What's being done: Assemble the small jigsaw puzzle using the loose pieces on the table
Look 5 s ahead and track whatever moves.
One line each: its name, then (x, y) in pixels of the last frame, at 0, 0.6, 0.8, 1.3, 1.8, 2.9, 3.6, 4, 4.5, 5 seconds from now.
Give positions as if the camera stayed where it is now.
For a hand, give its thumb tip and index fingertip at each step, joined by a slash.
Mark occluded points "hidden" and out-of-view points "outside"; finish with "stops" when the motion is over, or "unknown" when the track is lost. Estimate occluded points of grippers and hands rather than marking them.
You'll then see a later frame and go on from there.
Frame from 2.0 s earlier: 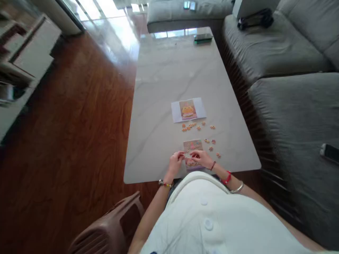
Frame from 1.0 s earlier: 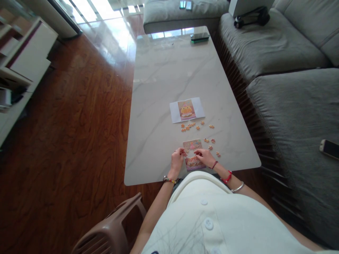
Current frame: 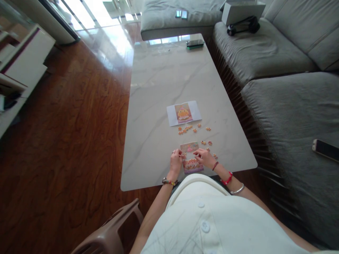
small pinkish jigsaw piece: (182, 155) (174, 156) (174, 156) (174, 156) (174, 156) hidden hidden (170, 157) hidden hidden
small red and orange jigsaw piece: (210, 143) (210, 143) (210, 144) (200, 156) (200, 155) (209, 145) stops
left hand: (181, 156)/(183, 155) (168, 154)/(170, 152) (169, 154)/(171, 152) (174, 159)/(174, 154) (172, 159)/(171, 156) (173, 158)/(172, 156) (174, 153)/(171, 146) (171, 157)/(170, 156) (202, 149)/(200, 148) (205, 145)/(205, 142)
right hand: (195, 157)/(193, 156) (213, 147)/(211, 140) (211, 145)/(210, 144) (202, 160)/(201, 159) (200, 157)/(200, 156) (210, 146)/(210, 145) (216, 145)/(215, 145) (216, 147)/(215, 146) (214, 151)/(213, 149) (217, 153)/(215, 149)

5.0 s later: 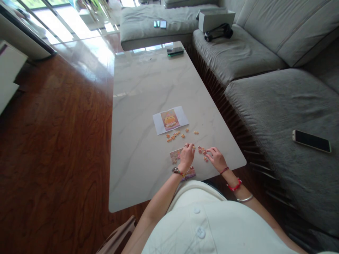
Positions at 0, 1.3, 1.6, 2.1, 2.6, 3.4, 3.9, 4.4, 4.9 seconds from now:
small pink patterned jigsaw piece: (206, 159) (206, 159) (206, 159) (206, 159) (206, 159) (188, 161) (188, 163) (190, 160) (189, 159)
left hand: (194, 150)/(195, 146) (169, 171)/(170, 167) (175, 171)/(176, 168) (171, 172)/(173, 169) (172, 172)/(174, 169) (191, 161)/(190, 161) (190, 165)/(185, 158) (187, 164)/(186, 159) (188, 161)/(188, 160)
right hand: (207, 156)/(205, 153) (201, 154)/(201, 154) (205, 151)/(204, 148) (208, 148)/(207, 143) (206, 156)/(208, 155) (189, 164)/(190, 162) (191, 166)/(190, 164) (192, 162)/(192, 163) (191, 160)/(191, 161)

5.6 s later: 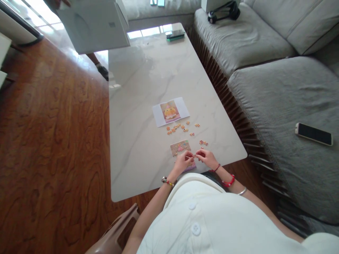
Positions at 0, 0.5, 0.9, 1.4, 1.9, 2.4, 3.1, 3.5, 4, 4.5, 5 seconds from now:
small pink patterned jigsaw piece: (194, 156) (203, 150) (201, 150) (201, 150) (201, 150) (190, 151) stops
left hand: (194, 158)/(193, 158) (172, 156)/(172, 154) (168, 162)/(168, 160) (170, 162)/(170, 159) (169, 161)/(170, 159) (180, 158)/(183, 152) (184, 159)/(189, 152) (183, 158)/(188, 151) unknown
right hand: (197, 156)/(196, 155) (206, 149)/(205, 146) (202, 151)/(202, 151) (202, 150)/(203, 150) (202, 152)/(202, 148) (191, 154)/(191, 153) (191, 154)/(192, 154) (192, 155)/(191, 154) (192, 151)/(193, 152) stops

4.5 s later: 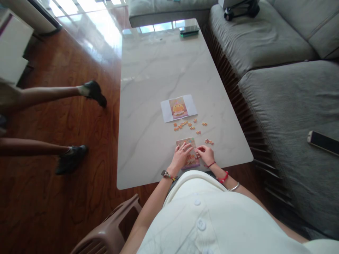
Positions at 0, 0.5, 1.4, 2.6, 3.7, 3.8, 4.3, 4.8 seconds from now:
small orange-pink jigsaw piece: (211, 143) (211, 143) (211, 143) (207, 142) (195, 153) (195, 154) (194, 154) (188, 156)
left hand: (188, 155)/(194, 149) (189, 155)/(194, 149) (189, 156)/(195, 149) (187, 155)/(195, 149) (194, 157)/(195, 154) (196, 156)/(196, 154) (196, 156)/(194, 155) (189, 158)/(189, 156)
right hand: (195, 149)/(197, 150) (196, 149)/(196, 150) (195, 150)/(195, 150) (207, 144)/(204, 140) (198, 153)/(199, 152) (197, 154)/(197, 154) (197, 155)/(195, 152) (198, 154)/(198, 153)

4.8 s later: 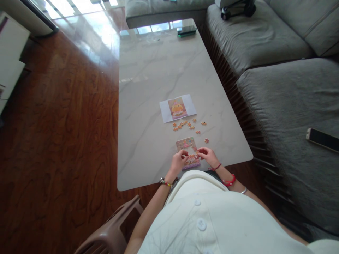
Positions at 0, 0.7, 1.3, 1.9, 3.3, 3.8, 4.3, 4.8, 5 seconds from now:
small orange-pink jigsaw piece: (189, 156) (177, 154) (179, 154) (181, 154) hidden hidden hidden hidden hidden
left hand: (189, 157)/(189, 156) (177, 158)/(178, 154) (179, 158)/(180, 157) (182, 158)/(180, 156) (187, 156)/(189, 154) (193, 157)/(196, 152) (192, 157)/(195, 152) (193, 159)/(197, 151) (194, 160)/(197, 151)
right hand: (198, 154)/(198, 152) (187, 153)/(185, 150) (182, 153)/(181, 154) (183, 154)/(182, 152) (201, 152)/(197, 146) (197, 152)/(194, 146) (196, 151)/(194, 147) (198, 153)/(196, 153) (198, 152)/(196, 152)

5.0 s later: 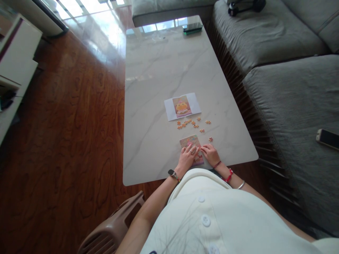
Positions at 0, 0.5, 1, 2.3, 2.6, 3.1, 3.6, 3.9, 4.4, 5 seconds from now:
small red and orange jigsaw piece: (210, 139) (210, 139) (210, 139) (211, 139) (205, 149) (199, 151) stops
left hand: (198, 158)/(200, 150) (198, 157)/(201, 150) (195, 157)/(200, 150) (186, 154)/(192, 146) (190, 157)/(194, 151) (195, 162)/(198, 156) (196, 163)/(200, 156) stops
right hand: (202, 150)/(200, 150) (206, 151)/(202, 146) (203, 151)/(202, 151) (211, 141)/(211, 139) (205, 152)/(205, 150) (200, 155)/(200, 154) (201, 155)/(199, 154) (202, 158)/(199, 155) (207, 153)/(203, 149) (204, 160)/(200, 156)

